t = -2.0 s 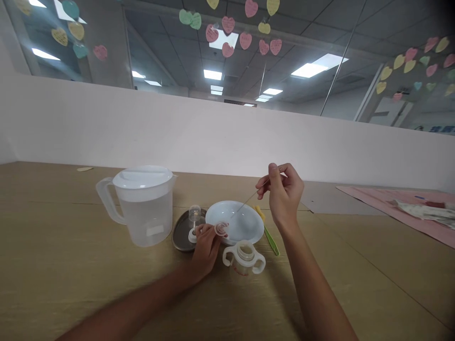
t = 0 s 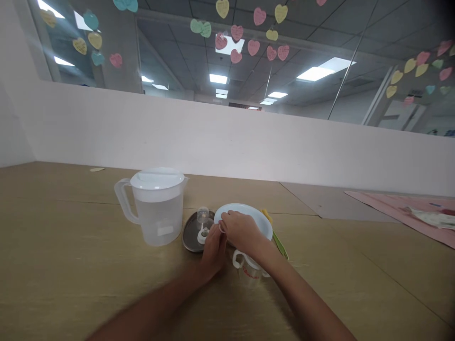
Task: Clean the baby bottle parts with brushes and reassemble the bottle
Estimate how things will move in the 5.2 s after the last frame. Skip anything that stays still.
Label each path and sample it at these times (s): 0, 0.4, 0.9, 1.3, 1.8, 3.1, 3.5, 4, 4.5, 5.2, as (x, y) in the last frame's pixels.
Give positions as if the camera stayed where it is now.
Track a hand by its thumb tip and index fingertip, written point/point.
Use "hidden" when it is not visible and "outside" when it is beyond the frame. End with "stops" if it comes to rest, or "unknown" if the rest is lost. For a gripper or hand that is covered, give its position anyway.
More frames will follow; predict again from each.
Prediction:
small clear round insert: (223, 226) (226, 227) (230, 228) (233, 231) (233, 234) (229, 227) (231, 236) (246, 230) (236, 227) (247, 200)
thin wire cleaning brush: hidden hidden (236, 215) (240, 225) (242, 222) hidden (225, 232) (235, 231) (237, 232) (241, 232)
left hand: (225, 232)/(230, 233) (226, 231)/(231, 237) (231, 233)/(236, 236) (232, 234)/(235, 239) (232, 237)/(237, 243) (233, 232)/(236, 236) (230, 233)/(232, 234) (229, 231)/(230, 231) (243, 258)/(243, 244) (248, 271)/(244, 246)
right hand: (224, 222)/(226, 225) (229, 215)/(231, 222) (303, 186)/(316, 220) (230, 211)/(254, 229) (244, 198)/(254, 219) (234, 237)/(222, 216) (236, 236)/(228, 231) (253, 236)/(248, 236) (244, 232)/(242, 233) (248, 207)/(249, 211)

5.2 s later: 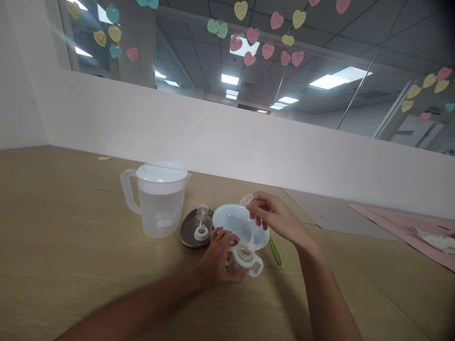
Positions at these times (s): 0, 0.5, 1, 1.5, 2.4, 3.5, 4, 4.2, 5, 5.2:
small clear round insert: (247, 200) (243, 231) (245, 251) (245, 251) (245, 251) (245, 251) hidden hidden hidden hidden
nipple with white screw collar: (201, 232) (201, 232) (205, 228) (208, 225) (240, 203) (262, 199) (249, 244) (247, 248) stops
left hand: (241, 271)/(240, 246) (245, 272)/(239, 247) (207, 221)/(212, 224) (206, 219)/(211, 210) (228, 204)/(233, 201) (251, 236)/(253, 207) (250, 275)/(255, 253) (247, 276)/(255, 245) (244, 278)/(256, 240) (243, 279)/(256, 239)
right hand: (247, 207)/(248, 211) (245, 239)/(245, 236) (258, 237)/(247, 232) (247, 225)/(242, 218) (231, 210)/(231, 194) (253, 196)/(255, 197) (246, 243)/(239, 244) (244, 250)/(234, 249) (254, 240)/(240, 254) (253, 240)/(239, 253)

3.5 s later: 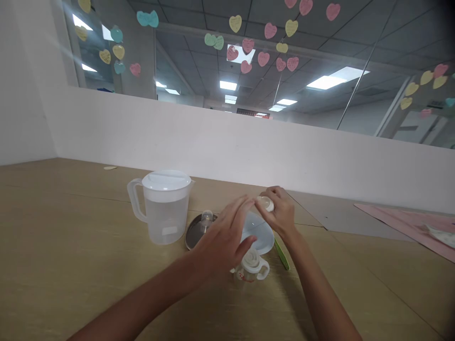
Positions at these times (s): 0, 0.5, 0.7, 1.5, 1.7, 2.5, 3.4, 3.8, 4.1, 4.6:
nipple with white screw collar: (265, 204) (254, 249) (252, 253) (251, 256) stops
left hand: (256, 241)/(257, 212) (257, 281)/(261, 258) (254, 282)/(261, 250) (251, 284)/(261, 245) (250, 284)/(262, 244) (248, 284)/(262, 243) (249, 286)/(260, 249) (247, 282)/(255, 253) (249, 279)/(254, 254) (247, 280)/(256, 258)
right hand: (256, 201)/(258, 202) (251, 248)/(245, 249) (250, 255)/(240, 255) (260, 246)/(246, 259) (258, 245)/(245, 259) (261, 249)/(250, 258) (260, 250)/(253, 249) (256, 252)/(249, 248) (255, 250)/(249, 247) (246, 249)/(247, 247)

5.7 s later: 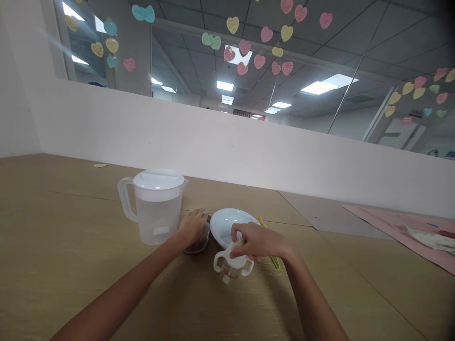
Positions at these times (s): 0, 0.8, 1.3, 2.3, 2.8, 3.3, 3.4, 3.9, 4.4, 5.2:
clear dome bottle cap: (206, 219) (242, 217) (240, 242) (241, 246) (241, 243) (239, 251) (238, 251) (246, 234) (235, 231) hidden
right hand: (233, 257)/(235, 245) (244, 228)/(236, 200) (243, 257)/(235, 237) (244, 260)/(229, 235) (229, 251)/(232, 230) (230, 265)/(228, 252) (232, 264)/(230, 251) (245, 235)/(243, 228) (241, 246)/(238, 235) (240, 263)/(228, 248)

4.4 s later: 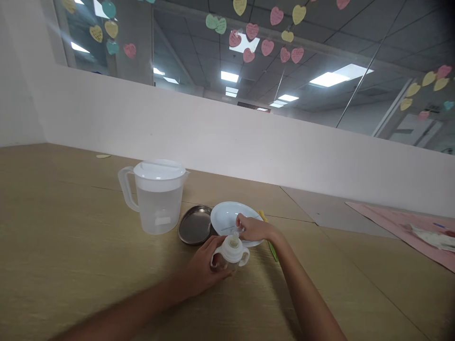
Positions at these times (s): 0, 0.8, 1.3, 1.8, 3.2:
nipple with white screw collar: (232, 246) (236, 245) (238, 239) (273, 198) (255, 200)
clear dome bottle cap: (235, 224) hidden hidden (242, 214) hidden
left hand: (233, 272)/(230, 242) (233, 270)/(233, 246) (234, 271)/(230, 241) (232, 260)/(228, 225) (262, 215)/(256, 194)
right hand: (240, 238)/(238, 228) (239, 255)/(227, 240) (245, 229)/(232, 227) (277, 190)/(278, 183) (257, 192)/(256, 190)

